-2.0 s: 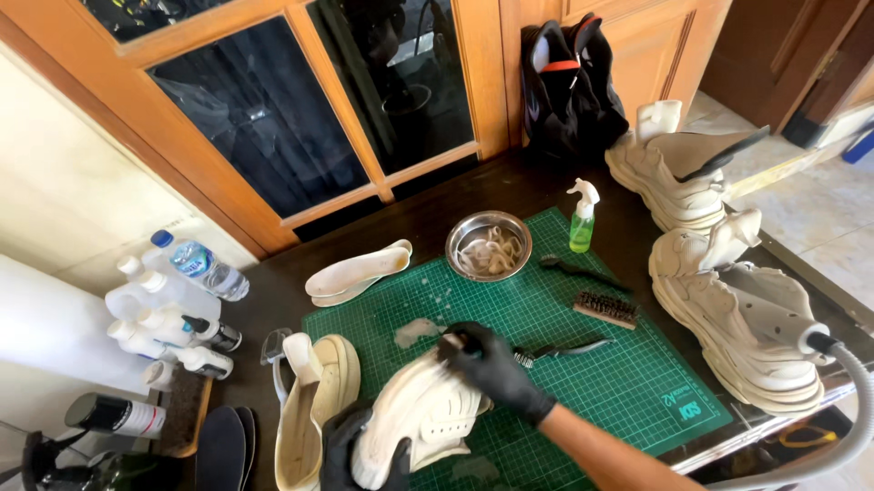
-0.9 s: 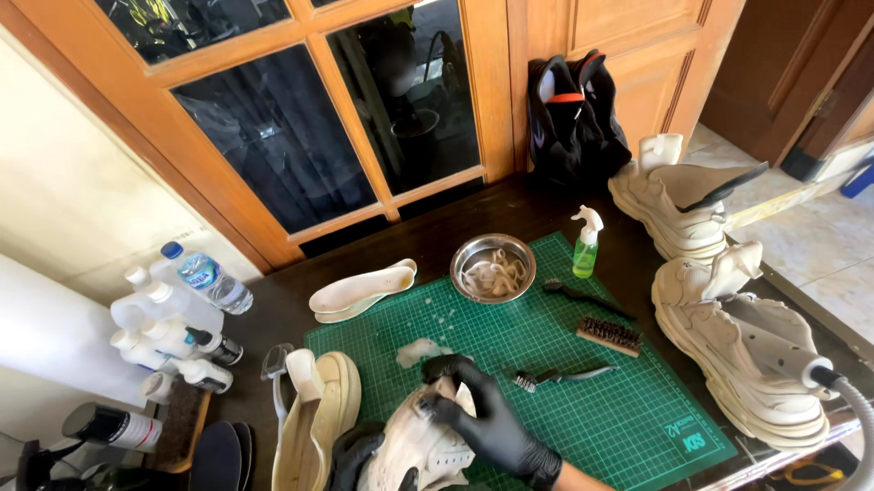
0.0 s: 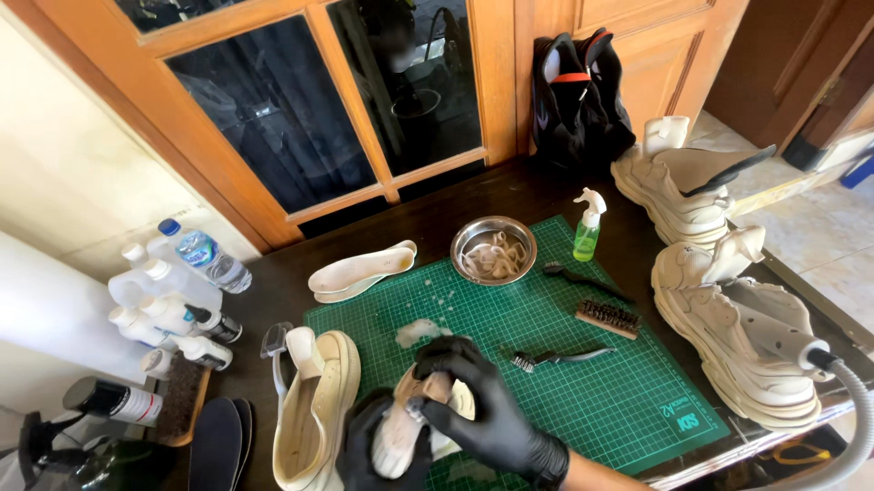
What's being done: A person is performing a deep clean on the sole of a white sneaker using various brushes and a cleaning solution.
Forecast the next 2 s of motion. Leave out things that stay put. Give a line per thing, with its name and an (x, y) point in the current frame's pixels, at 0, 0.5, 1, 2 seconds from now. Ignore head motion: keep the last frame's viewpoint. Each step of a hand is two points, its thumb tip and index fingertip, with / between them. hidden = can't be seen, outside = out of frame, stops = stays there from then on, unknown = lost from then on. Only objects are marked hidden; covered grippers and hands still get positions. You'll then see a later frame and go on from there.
white sneaker: (417, 420) (432, 405) (419, 402) (426, 410)
small wooden scrub brush: (432, 391) (431, 412) (434, 365) (435, 381)
left hand: (421, 424)/(390, 403) (436, 397)/(413, 365) (425, 396)/(396, 370) (434, 409)/(395, 380)
right hand: (423, 388)/(419, 369) (419, 414)/(413, 376) (426, 374)/(419, 350) (427, 393)/(418, 369)

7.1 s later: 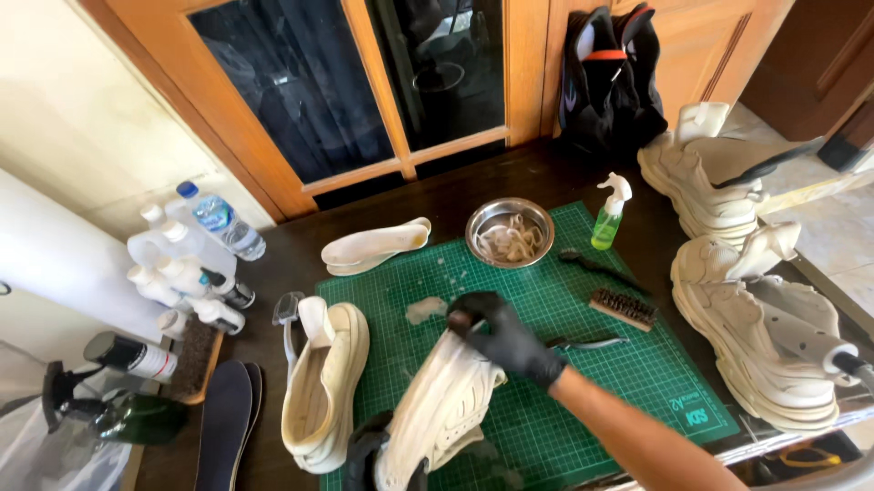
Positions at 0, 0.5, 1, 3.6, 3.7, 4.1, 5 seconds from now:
white sneaker: hidden hidden (432, 418) (439, 406) (438, 415) (439, 407) (445, 382)
small wooden scrub brush: (460, 321) (464, 329) (454, 351) (462, 322) (449, 351) (457, 345) (466, 346)
right hand: (445, 334)/(442, 322) (447, 342)/(446, 335) (436, 363)/(431, 352) (449, 331)/(445, 328) (438, 353)/(434, 346) (448, 348)/(446, 339) (457, 361)/(448, 333)

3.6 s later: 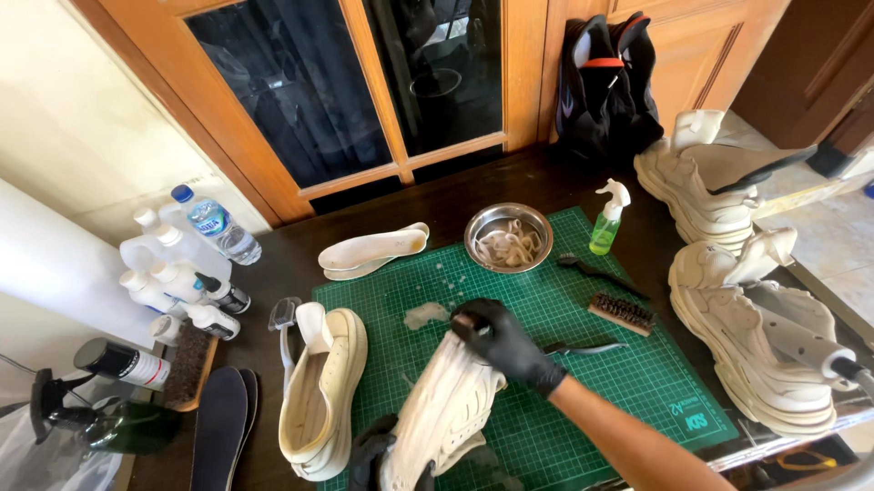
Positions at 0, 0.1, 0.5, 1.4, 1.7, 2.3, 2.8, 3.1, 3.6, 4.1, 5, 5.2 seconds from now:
white sneaker: (440, 409) (438, 418) (440, 411) (448, 386) (454, 383) (462, 351) (446, 362) (440, 345) (433, 353) (436, 355) (423, 368) (426, 373)
small wooden scrub brush: (463, 325) (450, 353) (458, 347) (469, 349) (462, 351) (515, 338) (515, 353) (476, 424) (444, 421) (434, 447) (444, 386) (453, 369)
right hand: (449, 333)/(446, 330) (439, 356)/(435, 348) (449, 351)/(447, 342) (461, 365)/(451, 336) (447, 381)/(441, 343) (509, 350)/(500, 311) (519, 363)/(501, 324) (465, 453)/(458, 391) (434, 449)/(427, 393) (440, 378)/(438, 350) (439, 404)/(430, 369) (441, 377)/(439, 356)

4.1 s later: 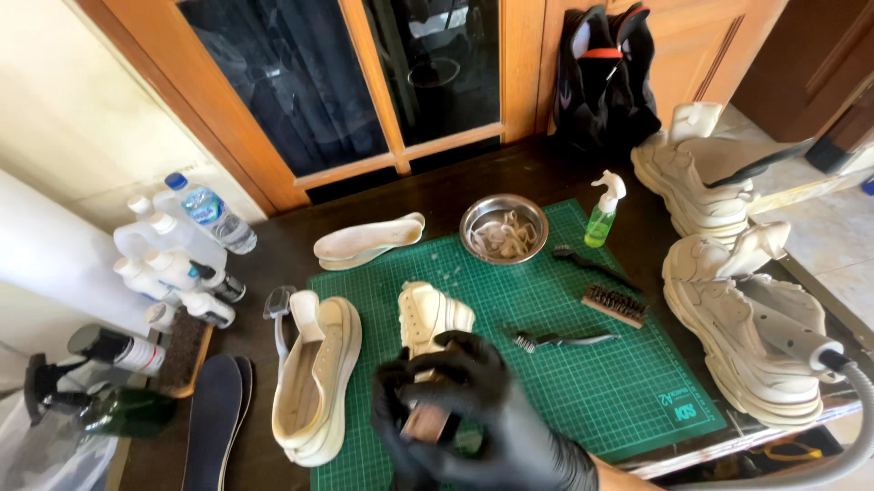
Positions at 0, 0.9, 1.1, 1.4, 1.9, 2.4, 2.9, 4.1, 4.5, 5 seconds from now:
white sneaker: (432, 334) (419, 347) (421, 352) (419, 346) (416, 356) (415, 361) (418, 364) (404, 368) (417, 353) (411, 369)
small wooden scrub brush: (426, 421) (438, 363) (448, 348) (431, 375) (438, 352) (440, 339) (442, 347) (442, 346) (413, 425) (431, 354)
left hand: (460, 373)/(422, 379) (458, 384)/(390, 344) (454, 406)/(395, 333) (451, 386)/(415, 350) (452, 392)/(411, 357) (444, 395)/(406, 363) (444, 398)/(405, 365) (430, 416)/(396, 391) (407, 420)/(397, 390) (425, 414)/(390, 383)
right hand: (434, 355)/(434, 329) (433, 381)/(425, 347) (435, 355)/(434, 335) (431, 395)/(427, 373) (427, 360)/(424, 337) (427, 344)/(423, 327) (430, 355)/(427, 336) (430, 357)/(427, 332) (406, 447)/(395, 416) (422, 366)/(418, 342)

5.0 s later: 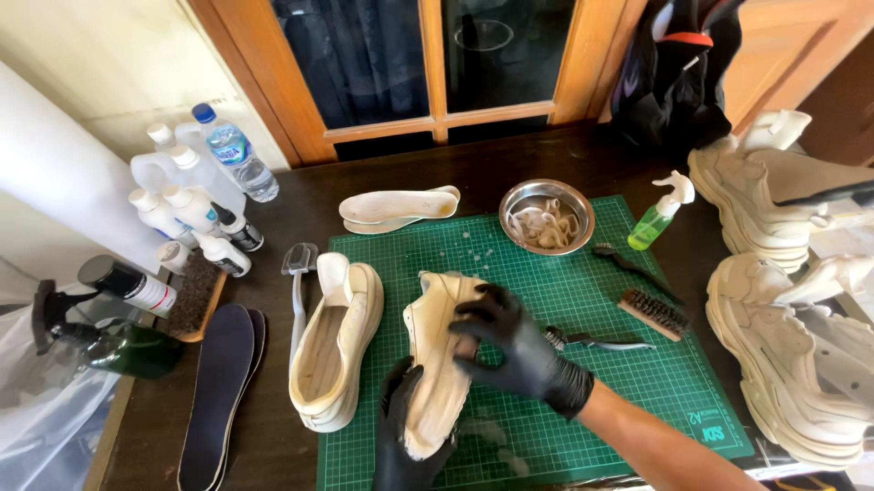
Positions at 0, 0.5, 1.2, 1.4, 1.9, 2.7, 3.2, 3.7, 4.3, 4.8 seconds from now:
white sneaker: (437, 357) (439, 360) (441, 333) (438, 346) (440, 349) (443, 353) (446, 357) (448, 354) (447, 342) (440, 347)
small wooden scrub brush: (464, 346) (465, 333) (453, 392) (471, 318) (460, 371) (453, 395) (466, 366) (486, 323) (449, 420) (453, 398)
left hand: (447, 406)/(415, 370) (460, 426)/(427, 372) (469, 416)/(412, 343) (469, 413)/(411, 344) (480, 423)/(400, 352) (469, 427)/(403, 364) (470, 428)/(408, 361) (466, 426)/(409, 357) (455, 420)/(409, 359) (463, 421)/(411, 357)
right hand: (454, 358)/(452, 331) (454, 344)/(452, 319) (448, 412)/(435, 386) (462, 327)/(458, 307) (448, 381)/(442, 360) (445, 406)/(440, 386) (455, 370)/(451, 348) (475, 335)/(476, 311) (437, 447)/(428, 417) (452, 411)/(438, 395)

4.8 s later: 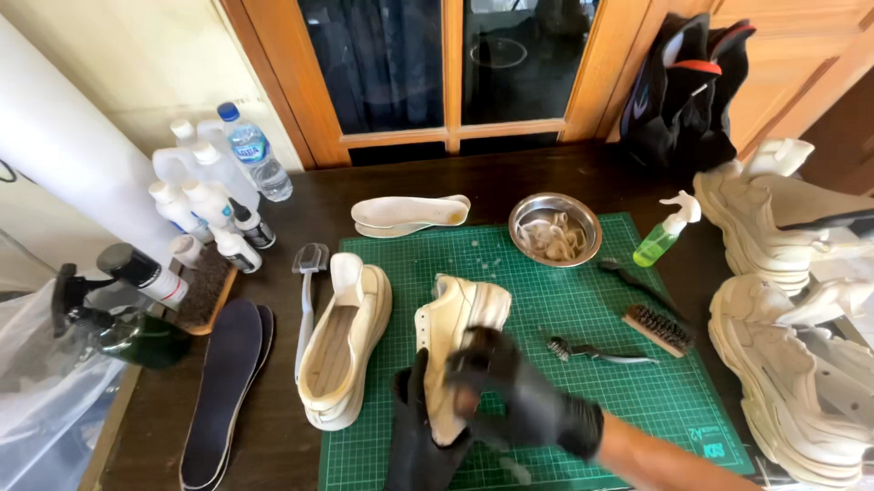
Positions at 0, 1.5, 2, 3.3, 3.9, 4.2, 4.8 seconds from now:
white sneaker: (451, 348) (452, 353) (450, 353) (447, 350) (461, 348) (469, 366) (487, 284)
small wooden scrub brush: (464, 396) (488, 348) (478, 334) (488, 315) (520, 305) (512, 341) (601, 321)
left hand: (470, 421)/(421, 356) (467, 427)/(455, 371) (470, 425)/(452, 373) (460, 418)/(446, 371) (475, 411)/(452, 369) (476, 312)/(466, 279) (464, 259)/(456, 217)
right hand: (463, 408)/(451, 392) (474, 354)/(472, 343) (470, 345)/(460, 328) (477, 322)/(477, 310) (509, 313)/(513, 289) (496, 351)/(502, 327) (592, 321)/(603, 299)

